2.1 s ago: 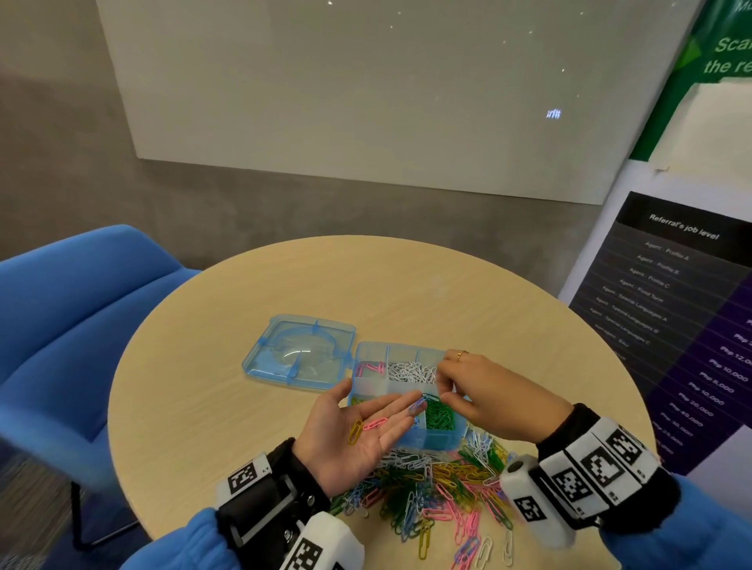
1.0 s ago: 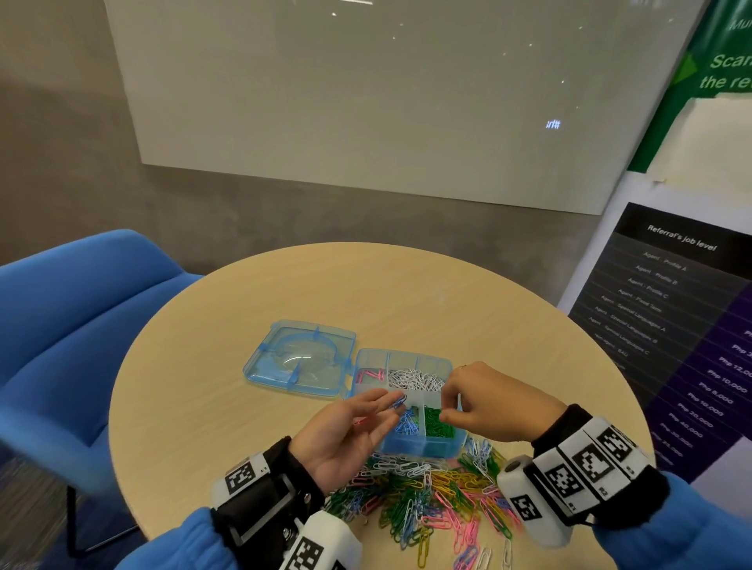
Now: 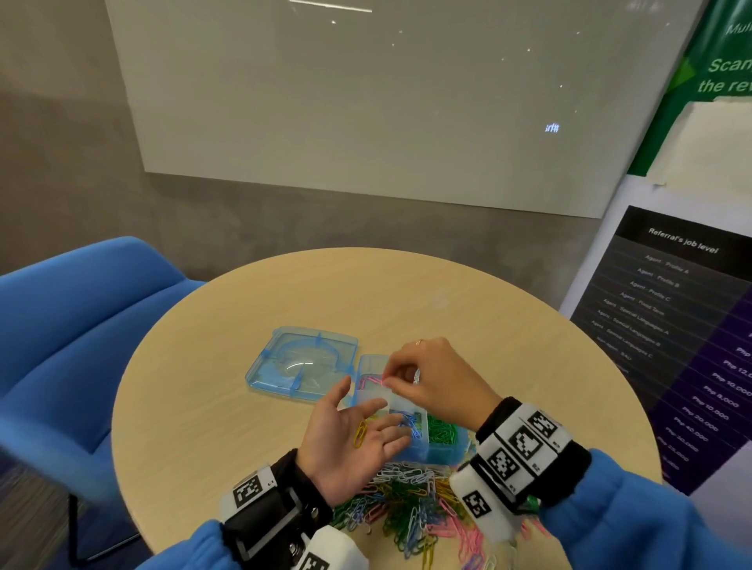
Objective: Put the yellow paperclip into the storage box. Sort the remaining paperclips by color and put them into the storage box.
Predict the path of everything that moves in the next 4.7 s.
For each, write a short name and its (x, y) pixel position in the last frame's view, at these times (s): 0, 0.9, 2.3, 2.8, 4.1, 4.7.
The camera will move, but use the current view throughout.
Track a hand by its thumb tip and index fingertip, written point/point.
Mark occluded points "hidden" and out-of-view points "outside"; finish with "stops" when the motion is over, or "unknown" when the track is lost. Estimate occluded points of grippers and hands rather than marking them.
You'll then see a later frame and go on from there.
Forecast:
small bunch of white paperclips: hidden hidden hidden hidden (383, 399) (430, 360)
left hand: (351, 379)/(386, 404) (337, 370)/(394, 385) (359, 384)/(357, 391) (361, 476)/(360, 447) (380, 408)/(375, 407) (432, 363)/(425, 369)
right hand: (384, 379)/(382, 383) (358, 439)/(363, 428) (427, 411)/(427, 411) (544, 499)/(508, 476) (544, 501)/(508, 479) (461, 378)/(459, 384)

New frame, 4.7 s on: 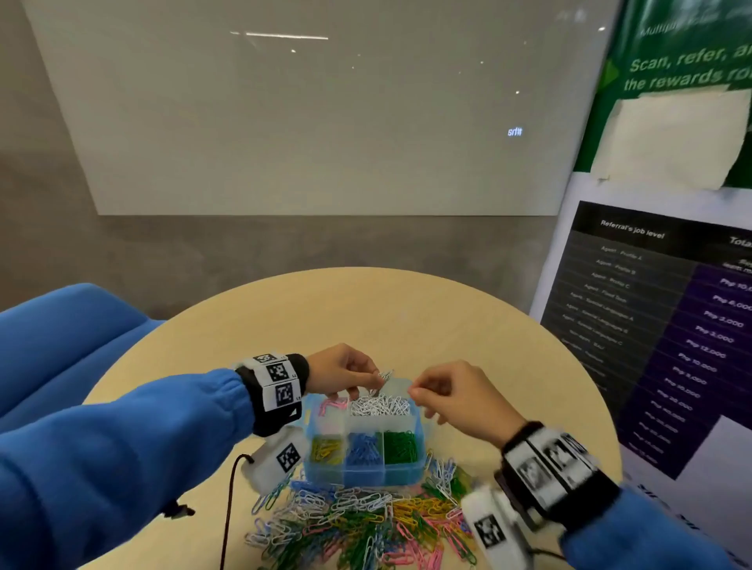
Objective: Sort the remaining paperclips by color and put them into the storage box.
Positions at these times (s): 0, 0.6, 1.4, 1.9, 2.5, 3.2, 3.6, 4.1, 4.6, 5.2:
small bunch of white paperclips: (383, 378) (377, 393) hidden hidden hidden hidden hidden hidden hidden hidden
small bunch of white paperclips: hidden hidden hidden hidden hidden (335, 461) (371, 388) (377, 380) (374, 383) hidden
green paperclip: hidden hidden hidden hidden hidden (374, 447) (406, 390) (414, 396) (410, 396) (406, 399)
white paperclip: hidden hidden hidden hidden hidden (382, 468) (418, 413) (426, 416) (420, 415) (415, 421)
left hand: (384, 381)/(379, 388) (373, 392)/(368, 391) (305, 464)/(313, 461) (314, 515)/(316, 495) (310, 510)/(318, 494) (332, 468)/(331, 469) (368, 390)/(371, 389) (379, 389)/(376, 381) (371, 376)/(363, 382) (361, 396)/(359, 399)
right hand: (410, 394)/(409, 400) (395, 386)/(396, 392) (385, 486)/(380, 488) (348, 495)/(336, 480) (339, 498)/(339, 496) (377, 463)/(382, 458) (411, 405)/(414, 406) (418, 407)/(421, 409) (413, 406)/(416, 409) (410, 408)/(412, 411)

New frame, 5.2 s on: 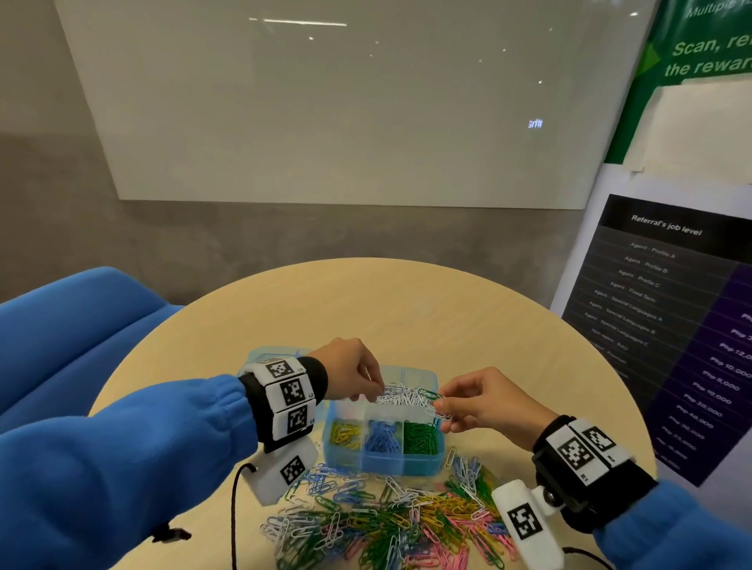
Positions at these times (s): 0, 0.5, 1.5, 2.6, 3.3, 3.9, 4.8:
white paperclip: (439, 417) (434, 419) (441, 387) hidden hidden hidden hidden
left hand: (383, 389)/(381, 393) (399, 398)/(384, 402) (430, 418)/(418, 418) (422, 389)/(418, 391) (340, 505)/(314, 525) (347, 521)/(335, 547) (396, 474)/(390, 479)
right hand: (434, 405)/(436, 407) (426, 408)/(428, 406) (437, 374)/(436, 376) (458, 412)/(460, 417) (377, 569)/(359, 513) (385, 507)/(378, 508) (415, 432)/(417, 418)

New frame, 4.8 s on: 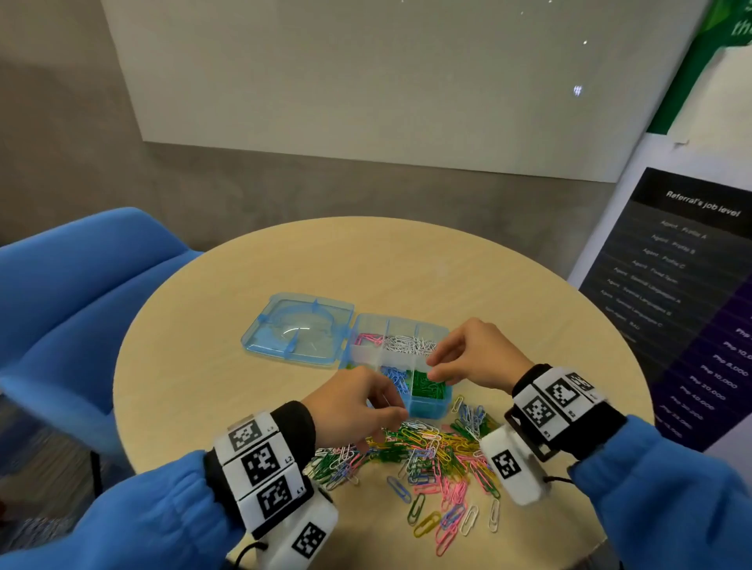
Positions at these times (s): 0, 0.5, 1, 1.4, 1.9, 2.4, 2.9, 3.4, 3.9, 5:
pile of mixed colored paperclips: (423, 458) (423, 458) (423, 458) (423, 458) (423, 458) (423, 458) (423, 458) (405, 450) (408, 465) (378, 451)
green paperclip: hidden hidden (427, 348) (443, 353) (452, 356) (435, 344) hidden hidden hidden hidden
white paperclip: hidden hidden (439, 348) (451, 356) (461, 360) (443, 350) hidden hidden hidden hidden
left hand: (408, 408)/(402, 413) (391, 399)/(388, 404) (383, 390)/(381, 397) (432, 344)/(433, 340) (448, 357)/(443, 353) (433, 343)/(425, 346) (417, 348)/(417, 360) (296, 465)/(314, 389) (367, 449)/(373, 424) (366, 355)/(421, 377)
right hand: (428, 377)/(430, 365) (433, 359)/(425, 349) (428, 338)/(424, 337) (438, 344)/(428, 322) (451, 347)/(443, 328) (447, 354)/(442, 352) (447, 331)/(437, 314) (500, 487)/(483, 407) (434, 446)/(432, 423) (386, 401)/(381, 388)

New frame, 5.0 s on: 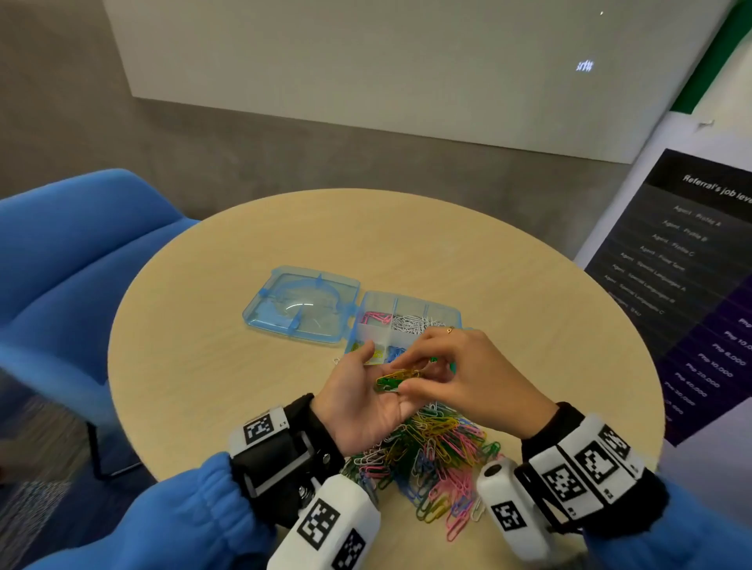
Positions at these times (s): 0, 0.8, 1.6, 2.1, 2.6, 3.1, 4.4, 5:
few green paperclips: (389, 383) (395, 357) hidden hidden hidden hidden hidden hidden
few yellow paperclips: (399, 375) (388, 376) (389, 375) (384, 372) (383, 324) hidden hidden hidden
yellow paperclip: hidden hidden hidden hidden (381, 378) (357, 375) (362, 364) (364, 359)
few white paperclips: hidden (394, 383) (399, 383) (396, 382) (393, 381) hidden (341, 367) (338, 369)
left hand: (377, 335)/(435, 361) (373, 335)/(420, 357) (369, 329)/(424, 360) (357, 323)/(423, 360) (356, 327)/(412, 361) (331, 321)/(398, 348) (318, 320)/(382, 350) (328, 316)/(382, 343)
right hand: (399, 385)/(394, 371) (403, 359)/(398, 359) (408, 367)/(400, 363) (396, 372)/(390, 368) (399, 320)/(386, 317) (352, 378)/(353, 371) (370, 328)/(366, 327) (374, 350)/(376, 348)

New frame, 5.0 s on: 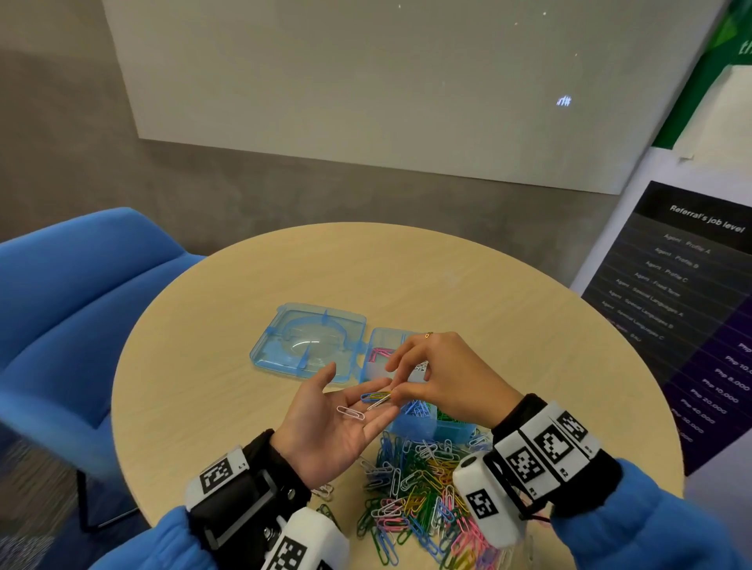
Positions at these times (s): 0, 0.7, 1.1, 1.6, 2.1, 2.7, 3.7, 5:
pile of mixed colored paperclips: (423, 499) (423, 499) (423, 499) (423, 499) (423, 499) (423, 499) (423, 499) (542, 536)
yellow paperclip: (378, 402) (362, 381) hidden hidden hidden hidden hidden hidden
few white paperclips: (351, 413) (357, 413) (359, 412) (369, 417) (357, 407) hidden hidden hidden
blue paperclip: hidden (374, 400) (372, 400) (391, 398) hidden hidden hidden hidden
left hand: (340, 358)/(394, 384) (344, 364)/(401, 389) (344, 363)/(401, 389) (361, 365)/(415, 396) (350, 361)/(395, 377) (437, 283)/(425, 304) (403, 462)/(439, 444) (452, 466)/(433, 472)
right hand: (388, 393)/(390, 390) (376, 376)/(378, 377) (375, 394)/(379, 393) (394, 400)/(399, 396) (454, 378)/(451, 377) (585, 459)/(562, 453) (576, 481)/(557, 479) (537, 496)/(528, 495)

